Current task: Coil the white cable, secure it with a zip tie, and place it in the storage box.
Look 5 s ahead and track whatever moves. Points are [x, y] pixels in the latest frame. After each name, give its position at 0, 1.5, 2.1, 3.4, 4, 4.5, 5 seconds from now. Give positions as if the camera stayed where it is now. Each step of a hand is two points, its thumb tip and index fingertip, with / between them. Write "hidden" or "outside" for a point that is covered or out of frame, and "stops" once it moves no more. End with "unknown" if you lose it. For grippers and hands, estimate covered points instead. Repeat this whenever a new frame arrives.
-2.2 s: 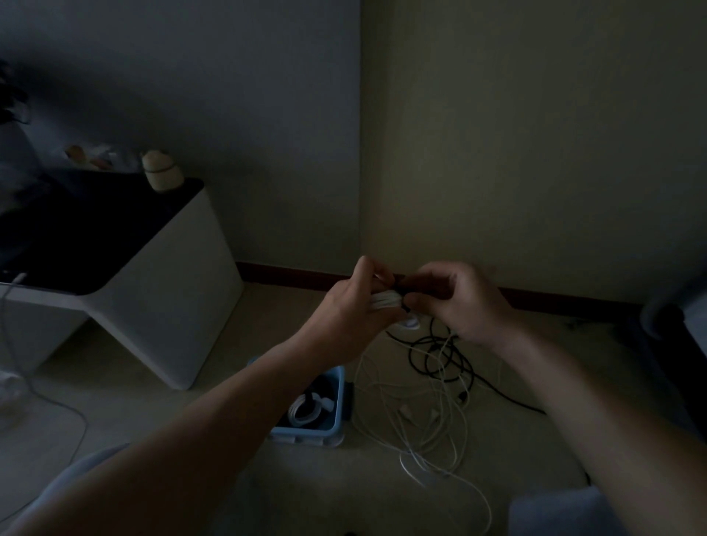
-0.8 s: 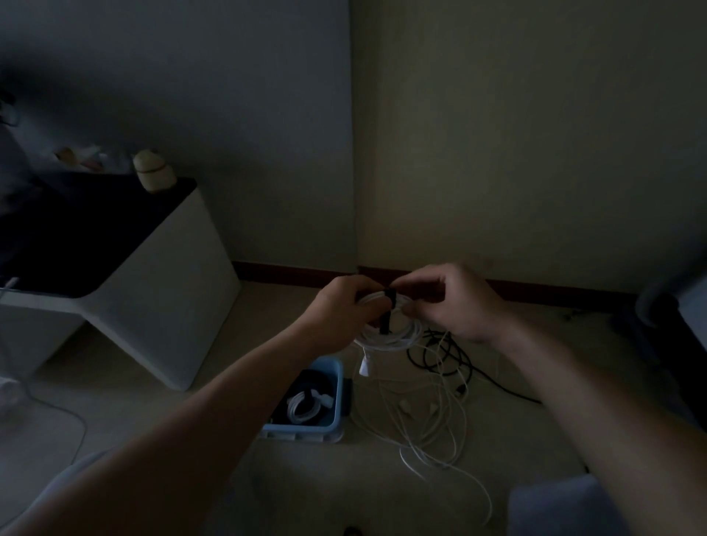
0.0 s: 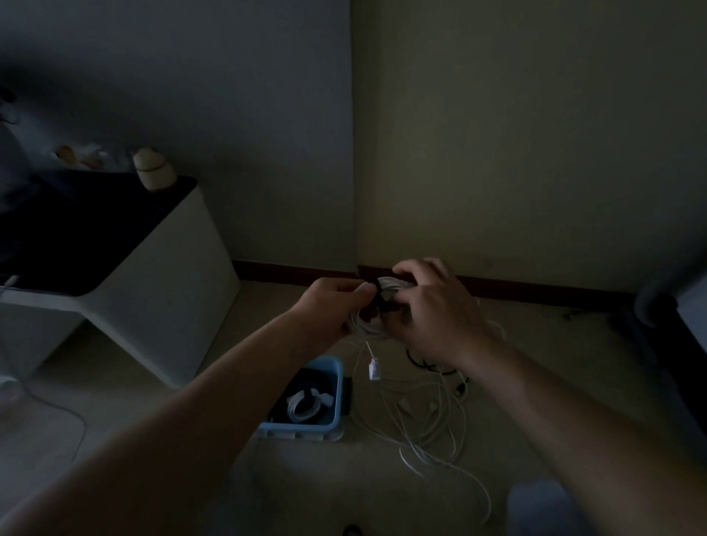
coiled white cable with black tie: [376, 308] [382, 318] [332, 328] [307, 380] [313, 407] [316, 406] [307, 409]
left hand: [371, 290]/[380, 297] [389, 310]/[388, 290] [331, 300]/[331, 302] [303, 366]/[305, 385] [297, 404]/[296, 401] [299, 402]/[295, 393] [370, 379]/[371, 381]
right hand: [383, 312]/[391, 307] [392, 280]/[386, 283] [329, 320]/[332, 284] [313, 368]/[311, 362] [320, 400]/[320, 398] [324, 400]/[320, 388] [416, 397]/[416, 386]

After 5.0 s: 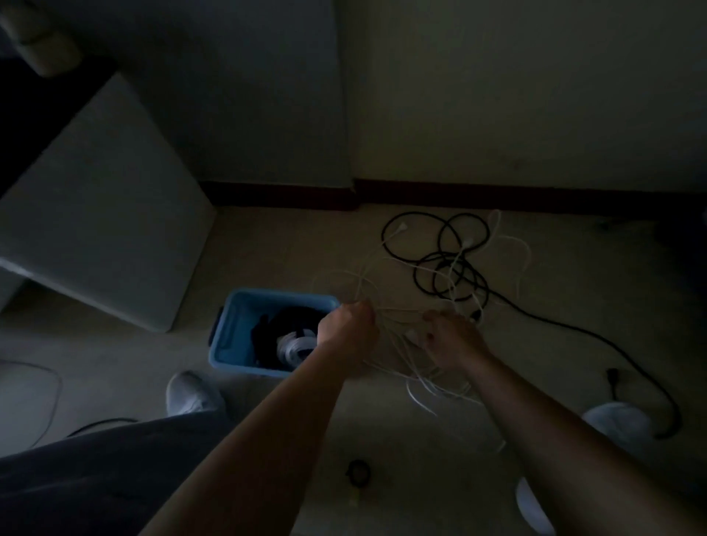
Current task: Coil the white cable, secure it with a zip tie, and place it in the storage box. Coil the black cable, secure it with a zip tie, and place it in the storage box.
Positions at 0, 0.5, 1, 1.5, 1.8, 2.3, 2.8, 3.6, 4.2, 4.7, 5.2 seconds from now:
black cable: [451, 264] [451, 264] [454, 255] [458, 250] [476, 242] [501, 229] [558, 153] [447, 141] [381, 182] [361, 211] [421, 155]
left hand: [368, 316]/[369, 317] [439, 308]/[435, 308] [439, 307]/[439, 309] [446, 298]/[444, 300] [458, 262]/[460, 242] [510, 140]/[490, 179] [434, 87]/[461, 50] [315, 28]/[326, 45] [213, 56]/[256, 26] [323, 112]/[355, 117] [421, 121]/[438, 218]
right hand: [424, 333]/[424, 318] [474, 317]/[478, 304] [477, 309]/[483, 311] [490, 288]/[497, 294] [487, 246]/[489, 247] [493, 117]/[472, 136] [575, 3]/[553, 58] [427, 147]/[435, 198] [424, 213]/[385, 201] [379, 220]/[355, 227] [405, 149]/[500, 165]

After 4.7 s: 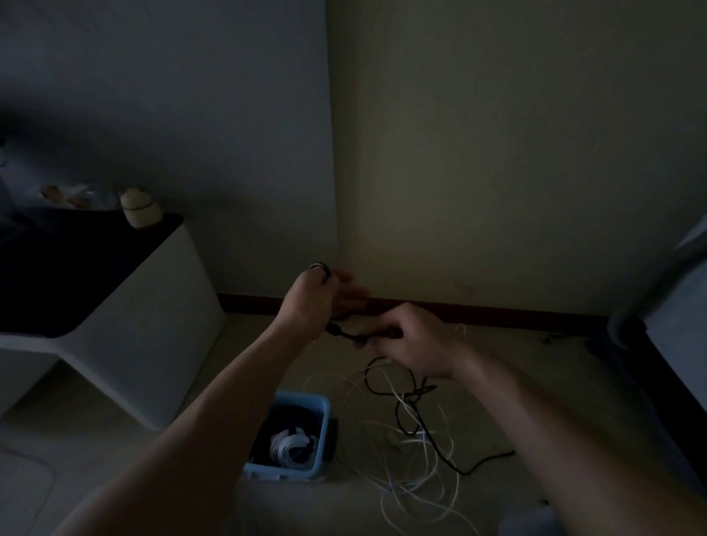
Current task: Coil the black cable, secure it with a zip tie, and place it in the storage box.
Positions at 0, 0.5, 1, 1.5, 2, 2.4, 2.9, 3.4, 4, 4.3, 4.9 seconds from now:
black cable: [353, 335] [382, 312] [377, 303] [355, 291] [305, 282] [333, 300] [373, 316] [368, 296] [314, 287] [339, 308] [374, 327]
left hand: [334, 279]/[351, 283] [383, 294]/[393, 341] [376, 295]/[372, 320] [329, 244]/[333, 255] [271, 236]/[282, 237] [324, 262]/[335, 276] [397, 306]/[378, 332] [357, 260]/[350, 280] [305, 244]/[310, 246] [334, 271]/[342, 281] [389, 335]/[380, 354]
right hand: [363, 340]/[350, 344] [376, 305]/[423, 315] [415, 274]/[433, 298] [392, 314]/[409, 337] [397, 331]/[379, 341] [377, 326]/[361, 329] [395, 286]/[417, 301] [407, 298]/[430, 334] [384, 338]/[366, 339] [372, 331]/[360, 329] [387, 312]/[427, 316]

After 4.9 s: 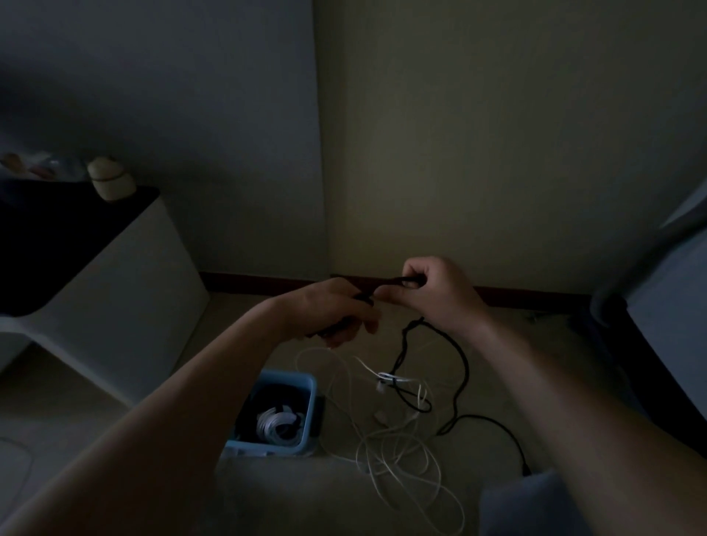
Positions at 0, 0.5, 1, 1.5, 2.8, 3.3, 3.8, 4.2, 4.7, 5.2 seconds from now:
black cable: [361, 303] [367, 294] [383, 299] [336, 250] [378, 286] [366, 288] [313, 257] [318, 247] [362, 297] [363, 307]
left hand: [376, 312]/[367, 330] [369, 263]/[359, 283] [388, 270]/[382, 291] [316, 206]/[317, 219] [377, 257]/[373, 270] [372, 258]/[367, 281] [292, 209]/[311, 215] [319, 226]/[330, 229] [370, 272]/[367, 307] [379, 287]/[373, 315]
right hand: [375, 288]/[416, 292] [395, 259]/[421, 286] [400, 246]/[422, 282] [399, 335]/[380, 318] [377, 288]/[368, 288] [402, 255]/[402, 277] [369, 301]/[359, 326] [357, 303]/[342, 314] [360, 293]/[375, 307] [391, 284]/[400, 279]

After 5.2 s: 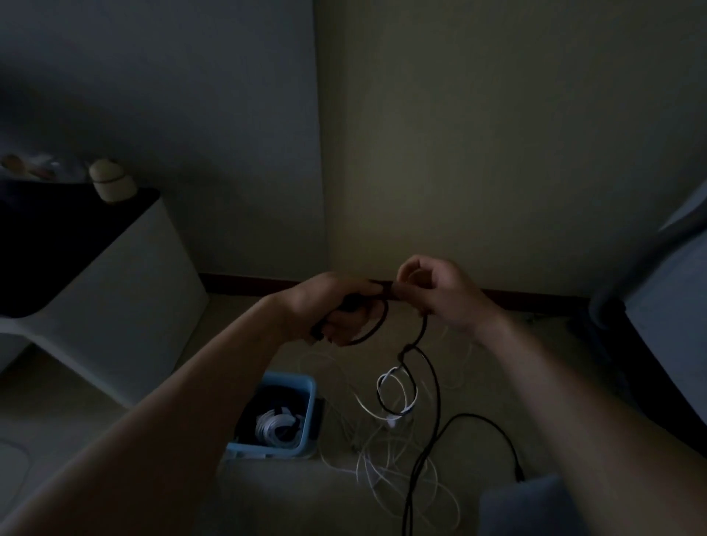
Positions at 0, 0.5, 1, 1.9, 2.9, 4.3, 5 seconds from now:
black cable: [362, 309] [346, 260] [330, 262] [352, 305] [316, 245] [330, 259] [345, 269]
left hand: [378, 290]/[372, 318] [329, 215]/[338, 229] [322, 217]/[343, 226] [364, 319]/[338, 322] [306, 224]/[317, 248] [315, 218]/[330, 227] [365, 287]/[357, 282]
right hand: [390, 286]/[399, 282] [396, 286]/[400, 301] [364, 324]/[346, 308] [397, 342]/[395, 342] [473, 356]/[471, 356] [375, 313]/[361, 324] [368, 330]/[362, 319]

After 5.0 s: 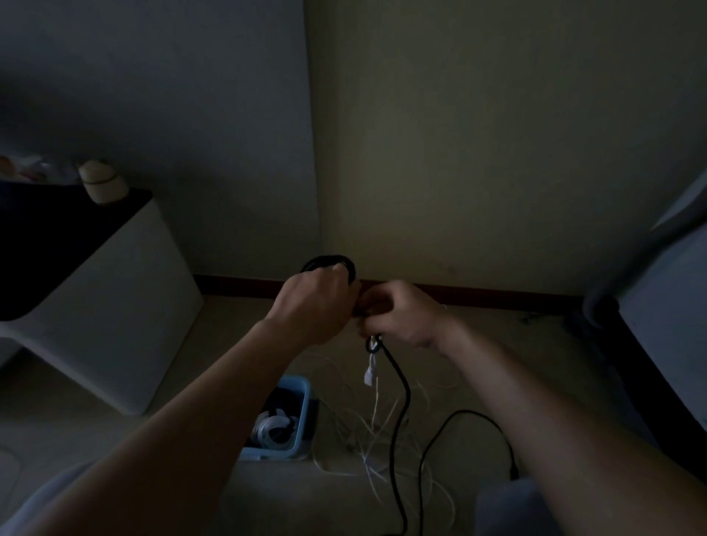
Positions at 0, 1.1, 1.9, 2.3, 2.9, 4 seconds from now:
black cable: [336, 270] [328, 281] [347, 289] [345, 286] [348, 278] [374, 327]
thin loose white cable with plug: [374, 424] [374, 424] [374, 424] [374, 394] [359, 399] [375, 374]
left hand: [356, 287]/[349, 283] [349, 290]/[332, 309] [365, 299]/[358, 310] [361, 298]/[355, 311] [367, 291]/[360, 294] [402, 337]/[377, 351]
right hand: [358, 331]/[353, 320] [382, 311]/[374, 314] [375, 306]/[379, 318] [398, 291]/[387, 304] [377, 290]/[372, 293] [409, 269]/[401, 275]

